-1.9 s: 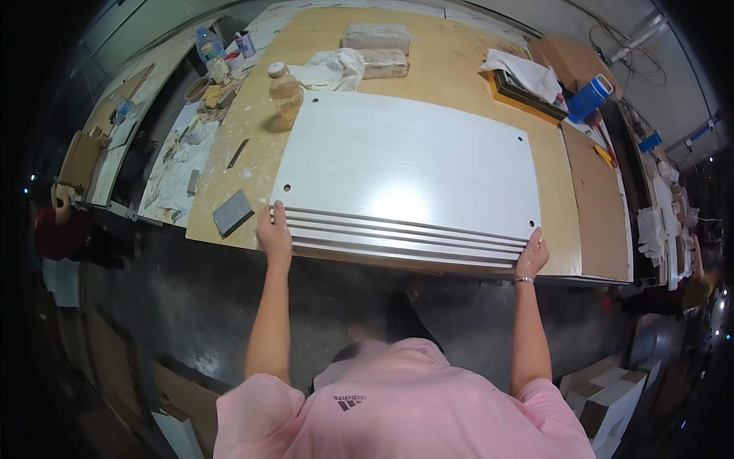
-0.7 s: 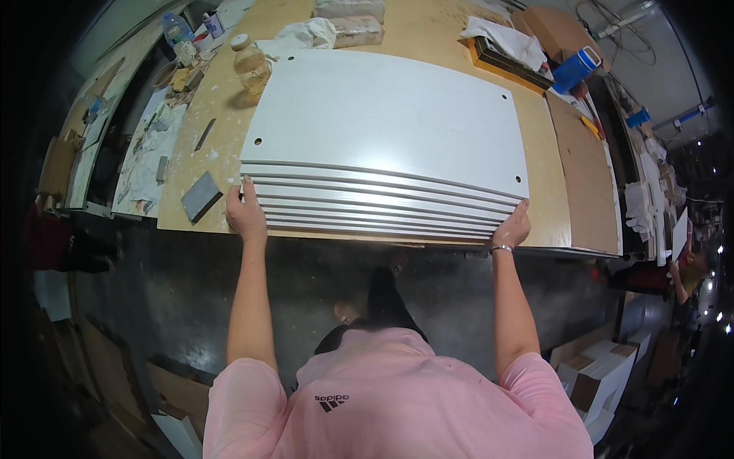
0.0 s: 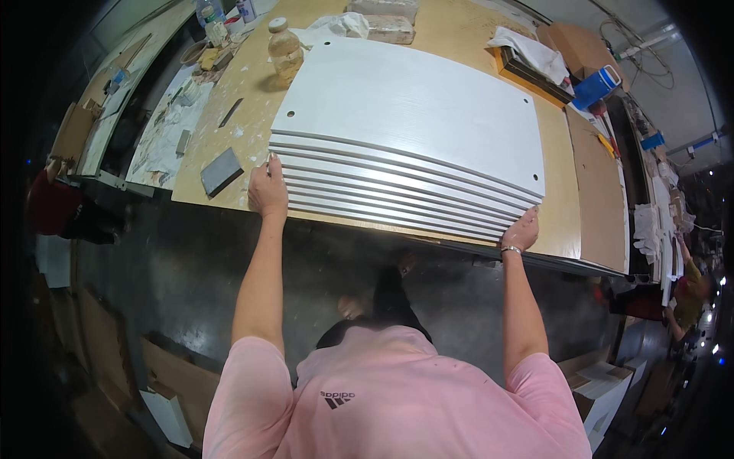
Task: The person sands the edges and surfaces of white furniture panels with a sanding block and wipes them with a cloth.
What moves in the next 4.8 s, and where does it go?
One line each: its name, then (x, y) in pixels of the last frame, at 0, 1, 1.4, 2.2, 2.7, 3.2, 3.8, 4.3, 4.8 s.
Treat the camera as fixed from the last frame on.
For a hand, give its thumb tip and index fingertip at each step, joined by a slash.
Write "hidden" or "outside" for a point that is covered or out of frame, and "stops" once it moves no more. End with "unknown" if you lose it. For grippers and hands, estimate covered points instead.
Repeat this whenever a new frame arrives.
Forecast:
flat gray sanding pad: (221, 172) (221, 172) (221, 172) (221, 172) (228, 173) (261, 127) (352, 138) (293, 133) (528, 205)
left hand: (274, 155)/(273, 166) (278, 130)/(269, 141) (276, 129)/(269, 142) (279, 146)/(271, 154) (236, 196)/(226, 161) (271, 146)/(250, 118) (363, 155)/(337, 130) (304, 148)/(282, 126) (520, 218)/(523, 199)
right hand: (533, 207)/(527, 208) (537, 180)/(538, 192) (535, 178)/(532, 190) (425, 174)/(443, 135) (424, 173)/(442, 136) (466, 146)/(461, 113) (465, 141)/(459, 109) (473, 138)/(467, 108) (467, 135)/(461, 106)

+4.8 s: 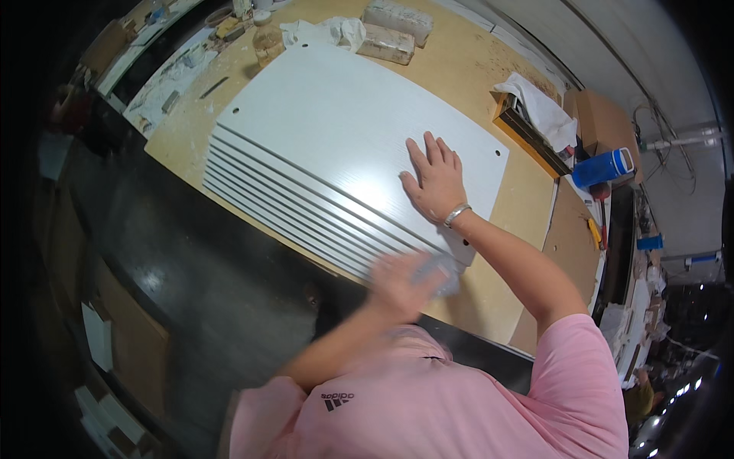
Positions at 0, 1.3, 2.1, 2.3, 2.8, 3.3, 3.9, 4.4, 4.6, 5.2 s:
flat gray sanding pad: (436, 274) (286, 189) (194, 144) stops
left hand: (429, 284)/(436, 265) (301, 200)/(282, 182) (216, 132)/(219, 141) (217, 129)/(220, 143) (221, 125)/(223, 140) (219, 130)/(221, 145) (220, 130)/(219, 142) (217, 139)/(216, 153) (218, 137)/(217, 150) (218, 137)/(216, 145)
right hand: (406, 176)/(413, 143) (413, 177)/(420, 142) (494, 261)/(496, 268) (459, 264)/(463, 283) (463, 256)/(468, 281) (451, 270)/(460, 281) (448, 266)/(455, 289) (436, 286)/(443, 304) (434, 282)/(437, 301) (429, 286)/(442, 302)

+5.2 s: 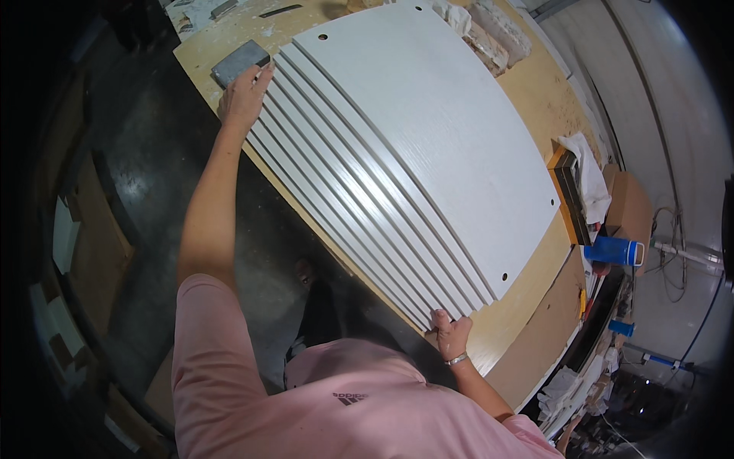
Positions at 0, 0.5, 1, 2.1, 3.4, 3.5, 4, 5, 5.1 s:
flat gray sanding pad: (240, 63) (248, 63) (339, 154) (436, 235) (368, 196) (385, 218) (294, 111) (395, 310) (381, 293)
left hand: (271, 68)/(262, 75) (248, 75)/(240, 50) (345, 181)/(341, 140) (462, 284)/(457, 270) (349, 188)/(337, 157) (348, 191)/(339, 159) (268, 105)/(254, 75) (396, 330)/(399, 312) (388, 317)/(386, 299)
right hand: (436, 310)/(439, 327) (471, 330)/(476, 336) (495, 208)/(508, 174) (484, 191)/(499, 165) (492, 201)/(506, 171) (492, 203)/(507, 172) (501, 212)/(509, 178) (491, 192)/(501, 165) (489, 191)/(499, 165)

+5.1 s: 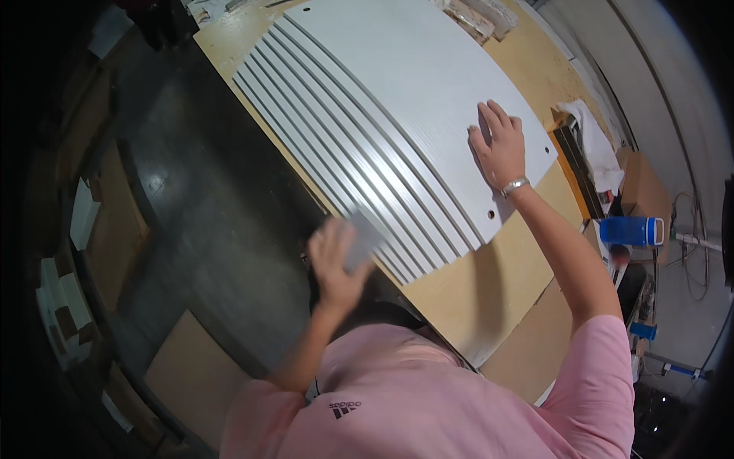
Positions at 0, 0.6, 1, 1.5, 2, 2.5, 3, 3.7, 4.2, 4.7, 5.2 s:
flat gray sanding pad: (359, 238) (417, 307) (227, 96) (287, 24) stops
narrow gray-white sponge block: outside outside outside (237, 4) outside outside outside outside outside stops
left hand: (370, 271)/(362, 242) (407, 321)/(411, 293) (242, 116)/(218, 91) (239, 16)/(236, 9) (251, 4)/(253, 2) (282, 5)/(292, 14) outside outside outside outside outside
right hand: (472, 133)/(480, 109) (468, 126)/(479, 105) (469, 135)/(480, 111) (489, 161)/(491, 127) (487, 151)/(489, 121) (290, 3)/(295, 2) outside outside outside stops

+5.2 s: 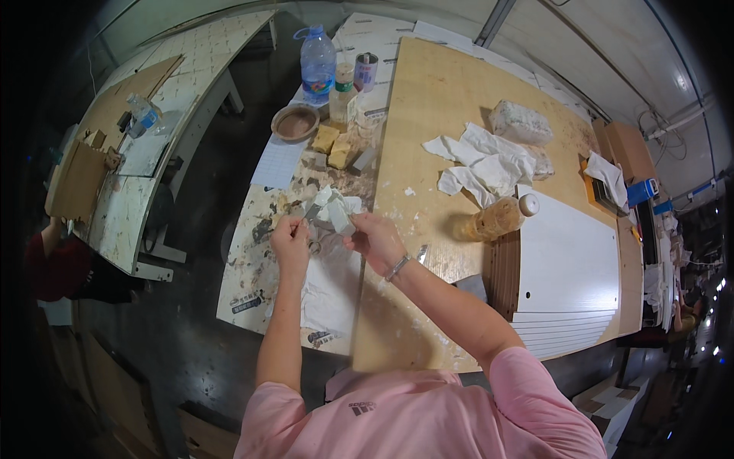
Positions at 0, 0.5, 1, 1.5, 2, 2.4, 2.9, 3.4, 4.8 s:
narrow gray-white sponge block: (341, 218) (360, 232) (366, 251) (337, 278) (354, 367) (442, 378) (497, 381) (523, 329) (594, 320)
crumpled white cloth: (482, 163) (482, 163) (482, 163) (482, 163) (491, 156) (588, 219) (592, 235) (594, 242) hidden
left hand: (305, 223)/(305, 224) (304, 219)/(303, 217) (364, 265)/(374, 249) (333, 288)/(335, 274) (362, 373)/(349, 358) (448, 390)/(435, 370) (501, 389)/(492, 373) (522, 332)/(524, 325) (594, 324)/(598, 319)
right hand: (355, 215)/(350, 223) (377, 233)/(368, 235) (381, 251)/(367, 252) (541, 196)/(536, 191) (518, 140)/(523, 134) (590, 217)/(592, 209) (591, 246)/(594, 234) (591, 247)/(593, 238) (578, 254)/(578, 248)

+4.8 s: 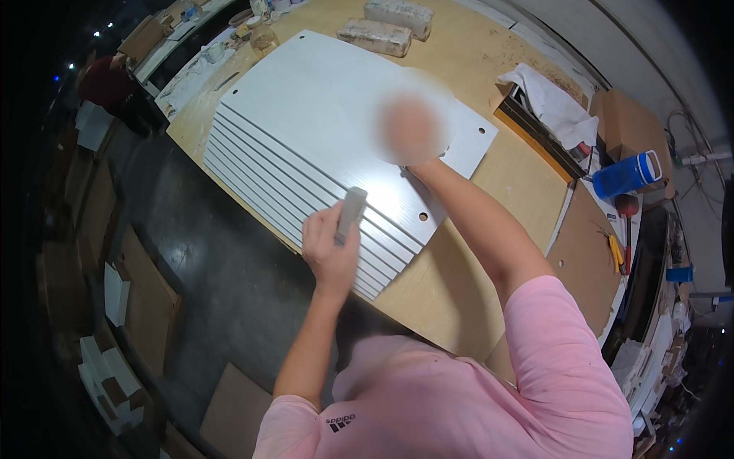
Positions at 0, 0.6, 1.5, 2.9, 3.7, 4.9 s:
narrow gray-white sponge block: (350, 215) (254, 157) (364, 244) (332, 237) (210, 154) (242, 191)
left hand: (359, 234)/(355, 216) (255, 166)/(246, 151) (360, 256)/(356, 235) (328, 248)/(323, 229) (211, 163)/(204, 153) (241, 200)/(234, 188)

